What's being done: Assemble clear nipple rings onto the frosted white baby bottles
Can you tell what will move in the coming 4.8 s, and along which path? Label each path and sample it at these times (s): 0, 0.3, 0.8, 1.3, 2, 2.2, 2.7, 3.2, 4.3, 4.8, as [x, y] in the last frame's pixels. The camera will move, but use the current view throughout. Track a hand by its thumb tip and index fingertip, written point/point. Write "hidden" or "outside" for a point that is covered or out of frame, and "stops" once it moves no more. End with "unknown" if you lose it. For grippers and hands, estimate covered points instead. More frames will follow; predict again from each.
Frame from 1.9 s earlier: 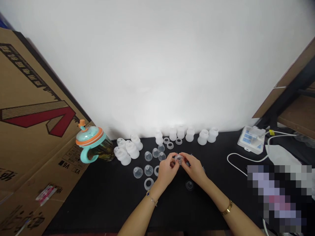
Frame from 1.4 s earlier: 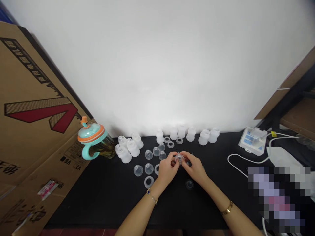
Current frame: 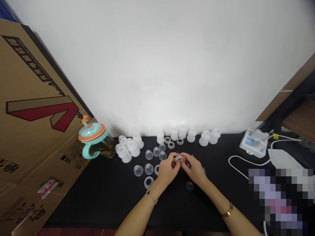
left hand: [179, 160]/[179, 158] [179, 160]/[180, 158] [179, 162]/[180, 157] [179, 160]/[180, 156] [180, 161]/[179, 152] [181, 161]/[179, 153] [181, 160]/[182, 164] [181, 161]/[178, 167] [179, 162]/[178, 165] [178, 160]/[178, 164]
right hand: [181, 160]/[179, 156] [181, 160]/[179, 156] [182, 160]/[180, 156] [182, 161]/[179, 154] [183, 160]/[181, 161] [183, 159]/[185, 166] [185, 160]/[187, 166] [183, 161]/[186, 168] [182, 161]/[183, 166] [181, 160]/[182, 166]

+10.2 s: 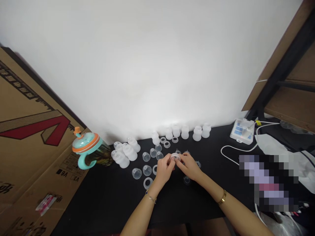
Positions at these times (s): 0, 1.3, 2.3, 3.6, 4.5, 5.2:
left hand: [174, 158]/[173, 165] [172, 159]/[168, 168] [175, 157]/[175, 157] stops
right hand: [175, 158]/[181, 166] [176, 158]/[172, 156] [176, 156]/[174, 156] [176, 156]/[174, 153] stops

